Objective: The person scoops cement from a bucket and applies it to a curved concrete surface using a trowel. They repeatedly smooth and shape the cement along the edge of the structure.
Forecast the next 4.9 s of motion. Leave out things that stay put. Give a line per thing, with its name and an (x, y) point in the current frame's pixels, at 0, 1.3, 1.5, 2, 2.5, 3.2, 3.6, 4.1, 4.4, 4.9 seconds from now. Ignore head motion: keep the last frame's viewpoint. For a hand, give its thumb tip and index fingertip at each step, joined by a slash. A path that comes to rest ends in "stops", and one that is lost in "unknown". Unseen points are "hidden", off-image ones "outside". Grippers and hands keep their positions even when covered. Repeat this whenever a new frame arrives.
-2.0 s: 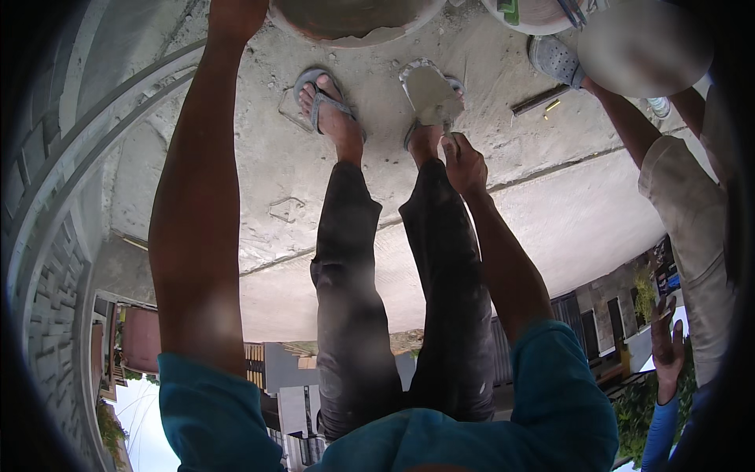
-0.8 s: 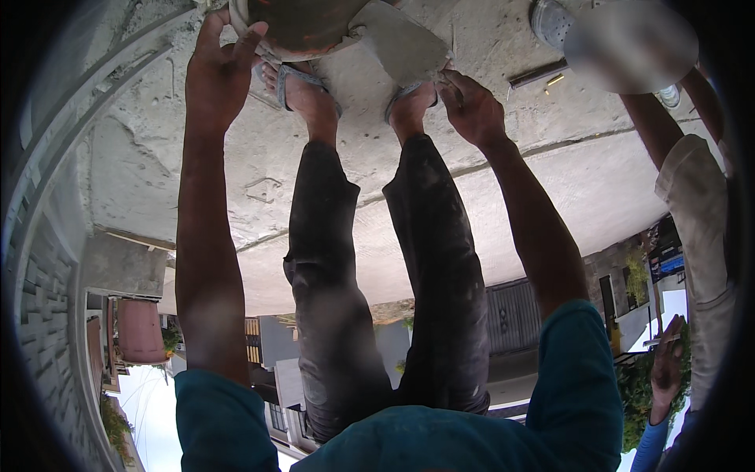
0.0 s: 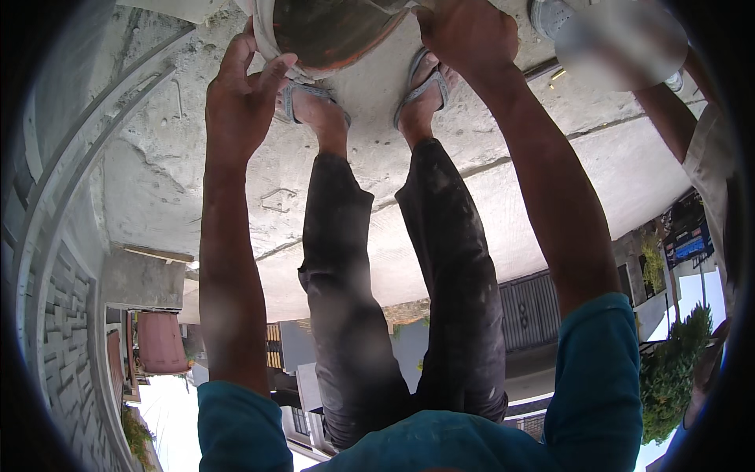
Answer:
cement trowel with wooden handle: (401, 5) (437, 216) outside hidden hidden hidden hidden hidden hidden hidden
white bucket of wet cement: (330, 26) outside stops
left hand: (288, 55)/(272, 45) (234, 131)/(226, 101) (194, 289)/(196, 252) unknown
right hand: (434, 11)/outside (472, 270)/(476, 239) outside/(497, 457) unknown

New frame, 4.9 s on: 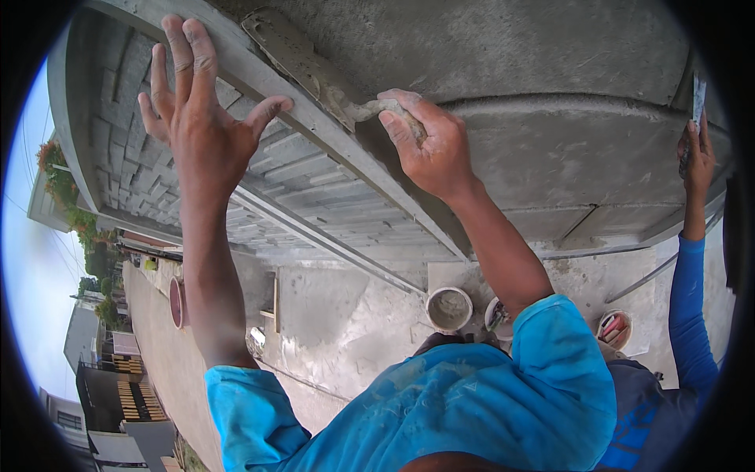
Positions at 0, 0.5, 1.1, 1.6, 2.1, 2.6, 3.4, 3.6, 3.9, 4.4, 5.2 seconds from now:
cement trowel with wooden handle: (319, 80) (261, 24) (295, 8) (326, 34) (359, 58) (303, 91) (345, 94) (366, 120) (407, 151) (339, 137) (316, 45)
left hand: (294, 106)/(204, 16) (294, 111)/(199, 22) (299, 108)/(204, 17) (297, 107)/(205, 18) (294, 106)/(198, 18) (283, 94)/(201, 18) (293, 101)/(203, 17) (292, 101)/(199, 18) (295, 104)/(203, 17) (290, 101)/(203, 18) (297, 105)/(203, 20)
right hand: (381, 120)/(384, 100) (328, 61)/(344, 35) (348, 36)/(353, 24) (373, 63)/(372, 55) (396, 96)/(392, 86) (368, 130)/(373, 109) (405, 127)/(411, 106) (418, 154)/(424, 137) (437, 185)/(437, 168) (396, 157)/(394, 138) (368, 71)/(371, 58)

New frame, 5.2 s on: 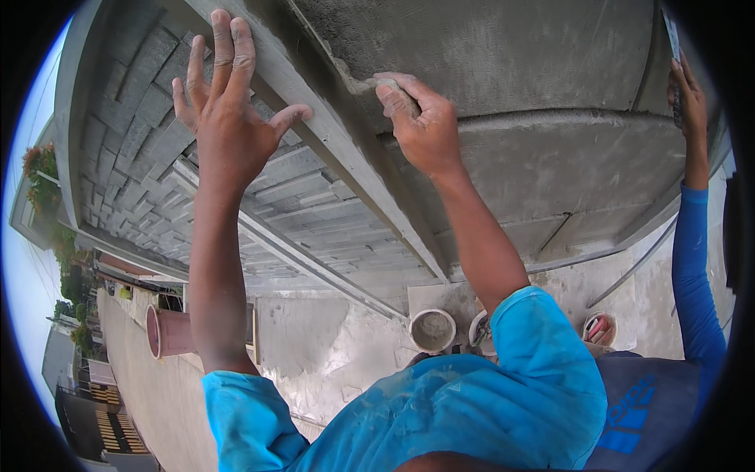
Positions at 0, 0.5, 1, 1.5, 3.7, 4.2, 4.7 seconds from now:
cement trowel with wooden handle: (334, 63) (295, 60) (307, 30) (351, 115) (411, 261) (440, 235) (411, 207)
right hand: (380, 89)/(379, 78) (353, 102)/(361, 86) (368, 58)/(379, 46) (400, 147)/(404, 132) (386, 299)/(400, 294) (452, 263)/(453, 254) (437, 231)/(436, 223)

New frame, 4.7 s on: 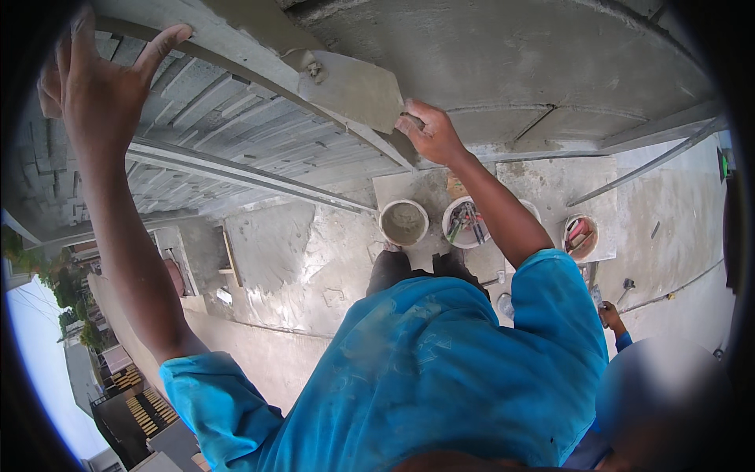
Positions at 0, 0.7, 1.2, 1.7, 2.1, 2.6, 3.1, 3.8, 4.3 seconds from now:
cement trowel with wooden handle: (357, 94) outside outside hidden hidden hidden hidden hidden outside
right hand: (394, 121)/(392, 111) (435, 63)/(436, 32) outside unknown

